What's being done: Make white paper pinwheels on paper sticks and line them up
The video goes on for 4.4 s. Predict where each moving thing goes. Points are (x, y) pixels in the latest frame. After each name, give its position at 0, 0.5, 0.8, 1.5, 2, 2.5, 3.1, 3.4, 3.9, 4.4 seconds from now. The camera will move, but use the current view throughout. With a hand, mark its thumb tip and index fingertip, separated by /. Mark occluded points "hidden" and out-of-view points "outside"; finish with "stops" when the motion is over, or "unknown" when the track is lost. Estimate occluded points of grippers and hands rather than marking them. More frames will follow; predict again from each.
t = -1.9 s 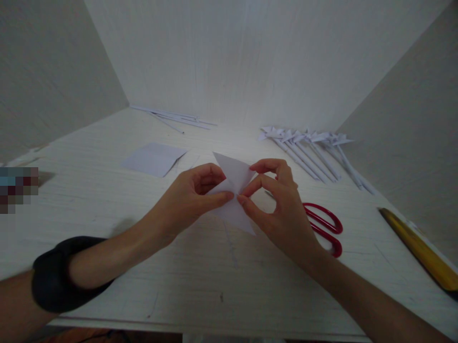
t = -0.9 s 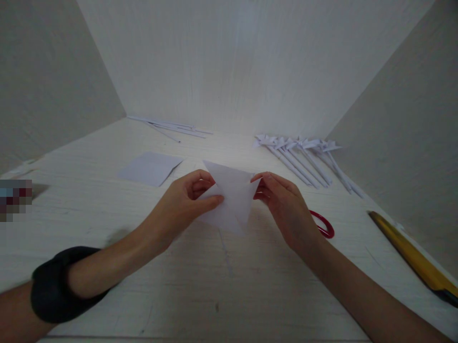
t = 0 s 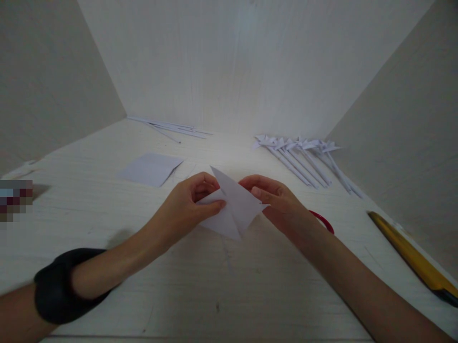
white paper pinwheel: (232, 204) (230, 209) (230, 211) (233, 213) (235, 213) (232, 214) (236, 213) (236, 216) (235, 216) (235, 211)
left hand: (227, 204)/(222, 193) (228, 208)/(226, 195) (230, 211)/(227, 199) (231, 213)/(228, 200) (232, 209)/(225, 196) (230, 211)/(226, 199) (233, 211)/(226, 198) (232, 213)/(229, 199) (233, 215)/(230, 204) (232, 206)/(226, 194)
right hand: (246, 190)/(239, 189) (237, 208)/(229, 197) (236, 208)/(228, 198) (241, 213)/(236, 207) (246, 202)/(249, 187) (239, 209)/(239, 213) (259, 177)/(250, 175) (247, 205)/(236, 190) (237, 214)/(236, 201) (262, 183)/(256, 173)

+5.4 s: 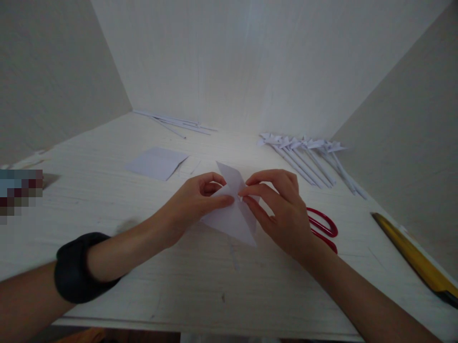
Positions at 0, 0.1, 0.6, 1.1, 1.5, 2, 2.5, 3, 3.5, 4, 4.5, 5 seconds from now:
white paper pinwheel: (235, 205) (235, 205) (233, 206) (231, 198) (231, 198) (236, 205) (239, 206) (238, 206) (238, 206) (237, 206) (234, 192) (239, 198)
left hand: (236, 199)/(234, 189) (237, 199)/(235, 189) (236, 200)/(237, 191) (236, 192)/(233, 184) (236, 192)/(234, 184) (239, 201)/(236, 188) (241, 203)/(235, 190) (241, 205)/(233, 190) (241, 206)/(232, 191) (239, 203)/(233, 190) (230, 184)/(227, 175) (236, 190)/(230, 180)
right hand: (246, 195)/(241, 195) (244, 195)/(242, 196) (242, 197)/(240, 200) (244, 199)/(236, 197) (247, 196)/(237, 194) (245, 189)/(246, 188) (244, 191)/(245, 193) (241, 196)/(245, 196) (240, 201)/(244, 203) (240, 198)/(241, 199) (250, 214)/(240, 194) (247, 221)/(242, 186)

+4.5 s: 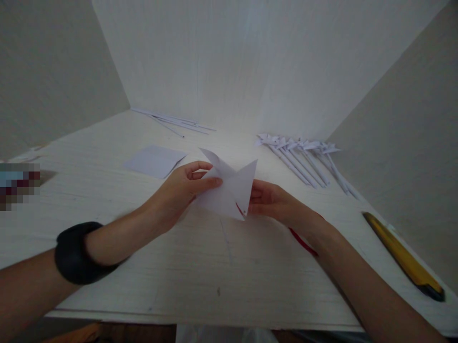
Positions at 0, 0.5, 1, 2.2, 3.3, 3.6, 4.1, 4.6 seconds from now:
white paper pinwheel: (229, 189) (234, 194) (235, 198) (228, 196) (228, 194) stops
left hand: (225, 180)/(222, 172) (231, 186)/(225, 177) (235, 193)/(227, 182) (230, 190)/(225, 181) (231, 193)/(225, 181) (231, 195)/(226, 182) (233, 196)/(226, 185) (231, 193)/(225, 182)
right hand: (244, 209)/(235, 190) (241, 216)/(237, 182) (235, 213)/(232, 182) (236, 198)/(241, 202) (236, 193)/(242, 199) (236, 194)/(243, 200) (237, 195)/(244, 200) (238, 192)/(240, 191)

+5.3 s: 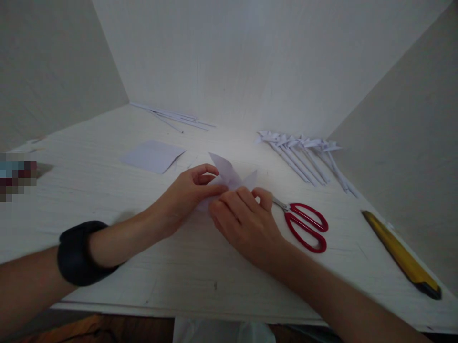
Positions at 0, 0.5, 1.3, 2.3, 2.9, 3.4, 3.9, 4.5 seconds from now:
white paper pinwheel: (229, 180) (231, 184) (230, 179) (231, 182) (235, 186) stops
left hand: (232, 187)/(227, 180) (233, 186)/(231, 177) (233, 181)/(230, 171) (233, 189)/(228, 176) (236, 190)/(230, 180) (235, 184)/(231, 173) (234, 185)/(230, 176) (235, 187)/(230, 179)
right hand: (217, 207)/(215, 213) (220, 206)/(227, 215) (235, 191)/(235, 199) (235, 191)/(239, 195) (233, 192)/(240, 196) (239, 184)/(248, 174) (239, 185)/(250, 177) (237, 188)/(248, 176)

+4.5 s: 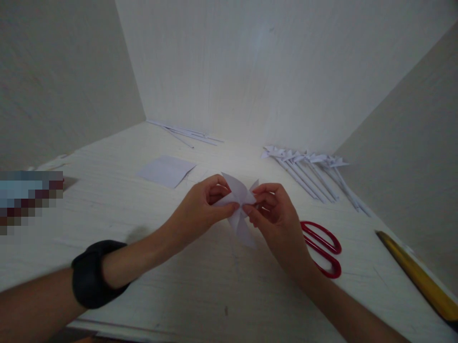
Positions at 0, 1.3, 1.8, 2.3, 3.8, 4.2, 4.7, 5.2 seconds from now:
white paper pinwheel: (240, 205) (239, 207) (238, 202) (232, 193) (237, 197) (236, 199) stops
left hand: (242, 206)/(237, 197) (240, 211)/(238, 195) (237, 207)/(231, 194) (233, 197)/(226, 184) (233, 192)/(229, 187) (236, 196)/(233, 190) (231, 196)/(231, 192) (229, 197)/(232, 193)
right hand: (244, 206)/(255, 194) (239, 207)/(251, 182) (240, 203)/(253, 176) (385, 215)/(369, 211) (246, 201)/(246, 207) (248, 199)/(250, 206) (239, 201)/(243, 209) (237, 201)/(239, 214)

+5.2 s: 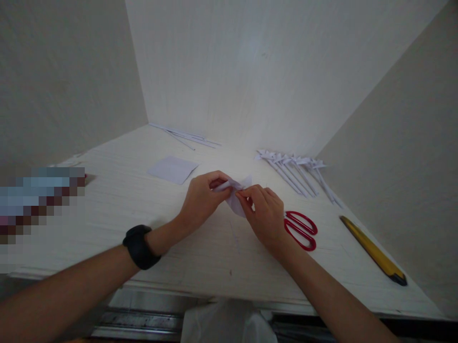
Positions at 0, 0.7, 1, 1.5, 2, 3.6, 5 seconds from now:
white paper pinwheel: (235, 191) (234, 191) (238, 192) (240, 194) (240, 195) (251, 179) (262, 204)
white paper stick: (182, 142) (182, 142) (182, 142) (182, 142) (182, 142) hidden (218, 167)
left hand: (232, 189)/(235, 186) (233, 189)/(236, 187) (237, 190)/(233, 182) (240, 191)/(235, 179) (239, 192)/(235, 180) (203, 150)/(201, 150) (208, 133)/(213, 129)
right hand: (239, 192)/(241, 201) (237, 192)/(235, 193) (238, 190)/(254, 174) (237, 195)/(236, 186) (237, 195)/(238, 190) (255, 178)/(251, 175) (266, 206)/(251, 201)

